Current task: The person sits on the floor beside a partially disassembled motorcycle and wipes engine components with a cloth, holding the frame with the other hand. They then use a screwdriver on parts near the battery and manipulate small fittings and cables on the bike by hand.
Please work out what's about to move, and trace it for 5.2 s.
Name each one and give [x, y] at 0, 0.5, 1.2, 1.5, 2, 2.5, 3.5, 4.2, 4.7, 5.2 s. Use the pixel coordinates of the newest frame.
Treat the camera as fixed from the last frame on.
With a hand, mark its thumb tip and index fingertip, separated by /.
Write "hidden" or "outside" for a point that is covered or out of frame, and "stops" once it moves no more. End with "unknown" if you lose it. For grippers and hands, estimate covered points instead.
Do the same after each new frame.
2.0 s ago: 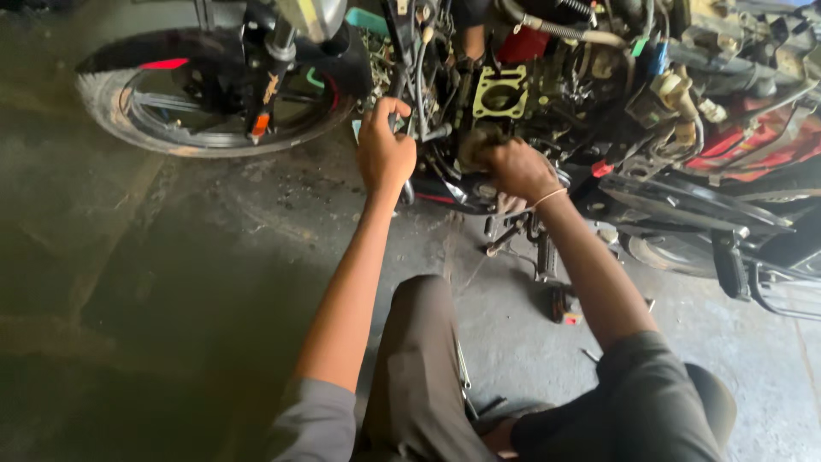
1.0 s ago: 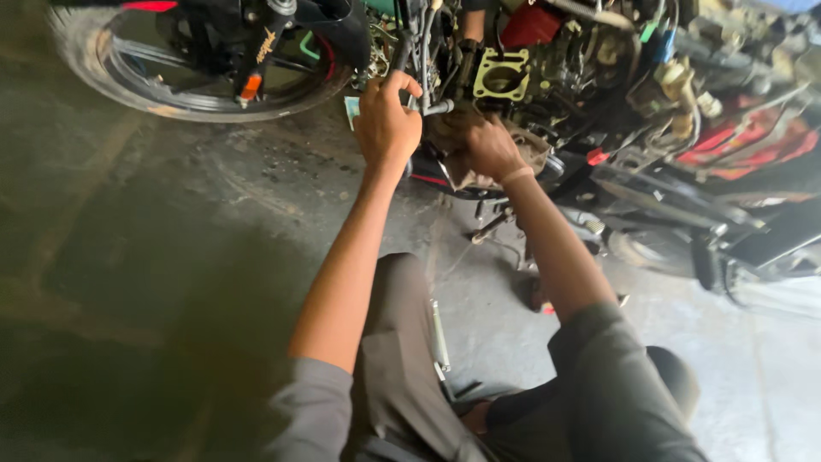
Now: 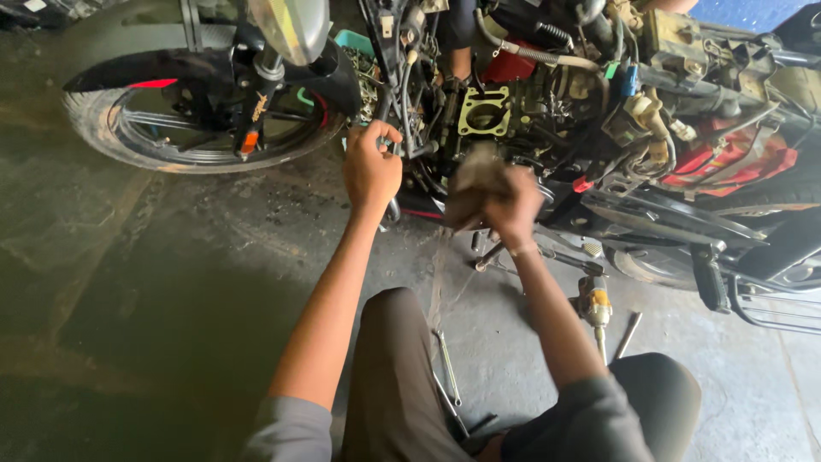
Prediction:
dirty brown cloth: [475, 186] [477, 164] [545, 219] [515, 191] [504, 223] [529, 221] [556, 185] [530, 185] [503, 176] [476, 161]
right hand: [496, 190]/[499, 170] [457, 184]/[467, 156] [552, 219]/[563, 210] [508, 213]/[511, 200] [546, 200]/[523, 192] [581, 195]/[559, 189] [546, 217]/[543, 203] [526, 214]/[528, 189] [486, 204]/[488, 185] [431, 162]/[436, 124]

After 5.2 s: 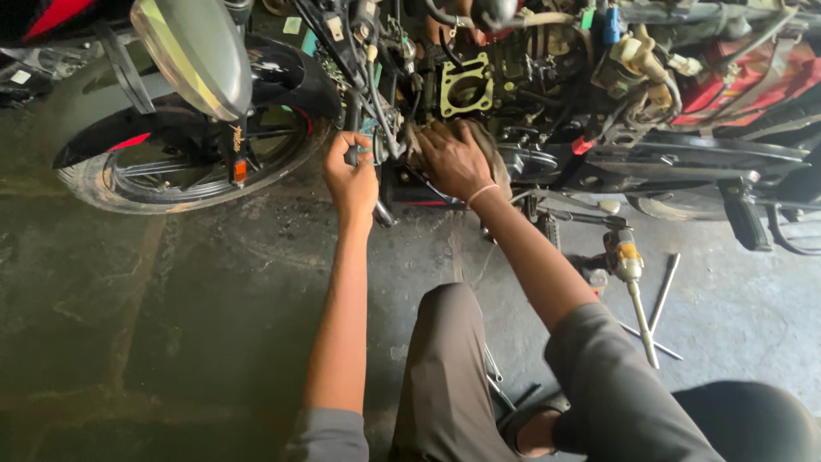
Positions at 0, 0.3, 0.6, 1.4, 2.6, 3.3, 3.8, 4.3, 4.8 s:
dirty brown cloth: [462, 148] [455, 148] [461, 143] [471, 135] [449, 133] [490, 115] [480, 132] [483, 167] outside
right hand: [416, 158]/[412, 117] [428, 171]/[410, 144] [476, 140]/[475, 119] [484, 143]/[474, 121] [448, 168]/[453, 124] [496, 152]/[501, 125] [497, 162]/[488, 144] [504, 190]/[496, 179] [768, 195]/[793, 185]

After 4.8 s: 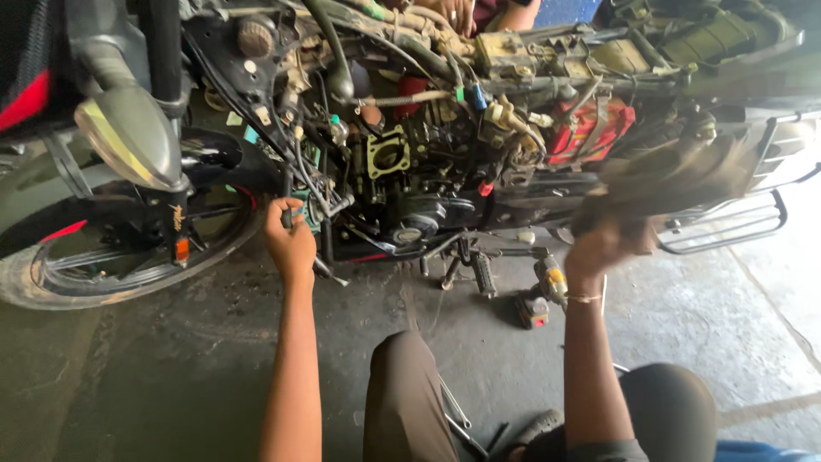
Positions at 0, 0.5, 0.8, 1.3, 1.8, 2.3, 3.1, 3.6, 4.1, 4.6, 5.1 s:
dirty brown cloth: [661, 186] [479, 231] [431, 198] [352, 234] [401, 258] [373, 269] [479, 222] [462, 215] [544, 195] [482, 204] [414, 215]
right hand: [617, 206]/[631, 196] [494, 215]/[493, 211] [417, 226]/[417, 212] [353, 253]/[347, 228] [387, 272]/[397, 239] [381, 262]/[386, 252] [488, 209]/[498, 193] [463, 229]/[463, 216] [520, 201]/[540, 186] [469, 225]/[464, 216] [428, 233]/[421, 224]

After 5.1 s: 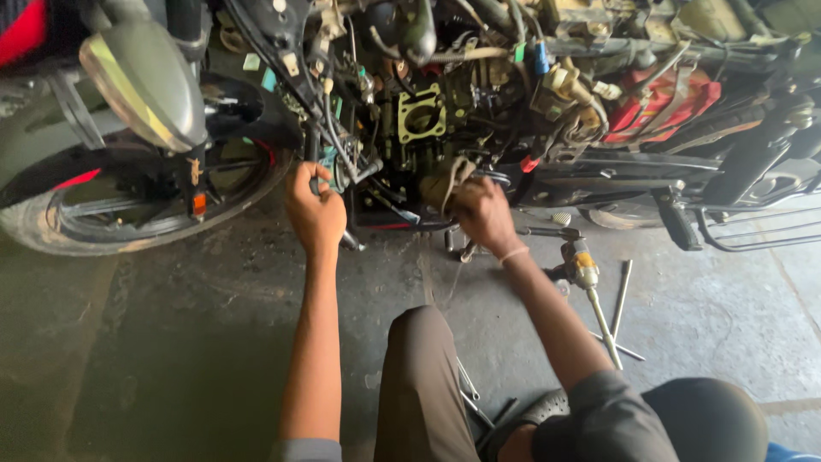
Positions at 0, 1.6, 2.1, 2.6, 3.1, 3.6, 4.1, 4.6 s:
dirty brown cloth: [449, 187] [526, 241] [517, 247] [512, 247] [505, 221] [411, 146] [436, 199] [430, 169]
left hand: [321, 190]/[323, 179] [385, 460]/[350, 457] unknown
right hand: [463, 209]/[456, 199] [538, 213]/[528, 199] [532, 220]/[520, 207] [531, 219]/[519, 211] [499, 206]/[509, 182] [409, 185]/[413, 161] [461, 217]/[457, 202] [443, 197]/[440, 174]

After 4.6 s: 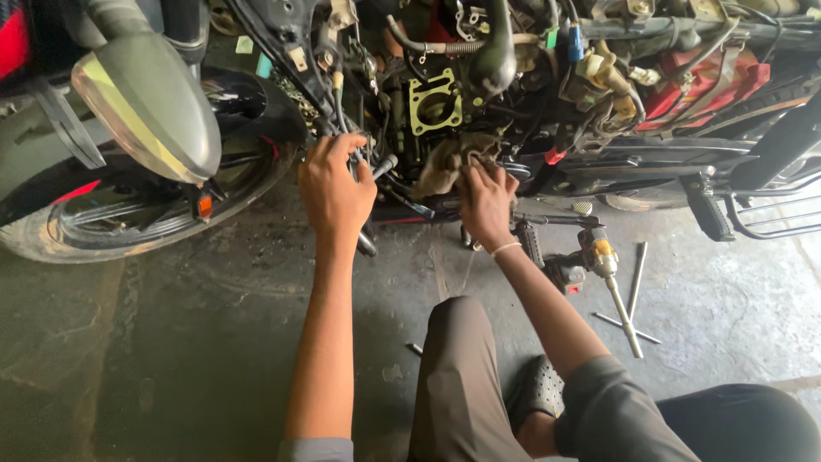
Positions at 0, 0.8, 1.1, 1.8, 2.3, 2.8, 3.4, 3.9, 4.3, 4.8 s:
dirty brown cloth: [452, 164] [457, 135] [450, 147] [439, 244] [491, 245] [490, 258] [537, 207] [528, 197] [503, 219] [454, 169]
left hand: [360, 162]/[360, 142] [359, 170]/[362, 151] [361, 171]/[363, 156] [364, 173]/[365, 153] [359, 180]/[367, 159] [362, 178]/[364, 159] [363, 175]/[363, 156] stops
right hand: [466, 193]/[462, 169] [477, 150]/[471, 119] [473, 160]/[470, 126] [433, 249]/[436, 230] [449, 230]/[458, 227] [512, 245]/[512, 231] [527, 206]/[549, 184] [533, 202]/[540, 172] [531, 219]/[522, 194] [460, 185]/[450, 159]

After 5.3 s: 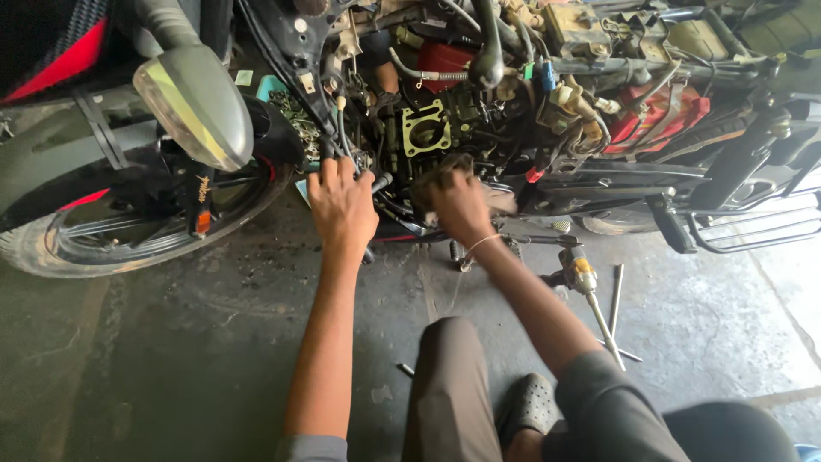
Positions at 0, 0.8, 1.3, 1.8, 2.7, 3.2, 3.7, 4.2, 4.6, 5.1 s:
dirty brown cloth: [443, 184] [410, 181] [415, 188] [429, 197] [448, 220] [441, 201] [426, 196] [646, 238] [442, 193] [422, 180]
left hand: [361, 196]/[366, 184] [359, 199]/[367, 181] [360, 203]/[371, 176] [363, 190]/[350, 158] [350, 190]/[352, 167] [351, 190]/[350, 167] [350, 190]/[353, 168] [351, 186]/[357, 169] [356, 187]/[351, 166] [351, 189]/[351, 165]
right hand: [446, 207]/[445, 193] [419, 202]/[409, 170] [425, 205]/[419, 173] [440, 210]/[430, 178] [465, 227]/[448, 200] [457, 206]/[442, 181] [424, 208]/[422, 177] [642, 216]/[655, 199] [458, 212]/[444, 195] [435, 182]/[431, 154]

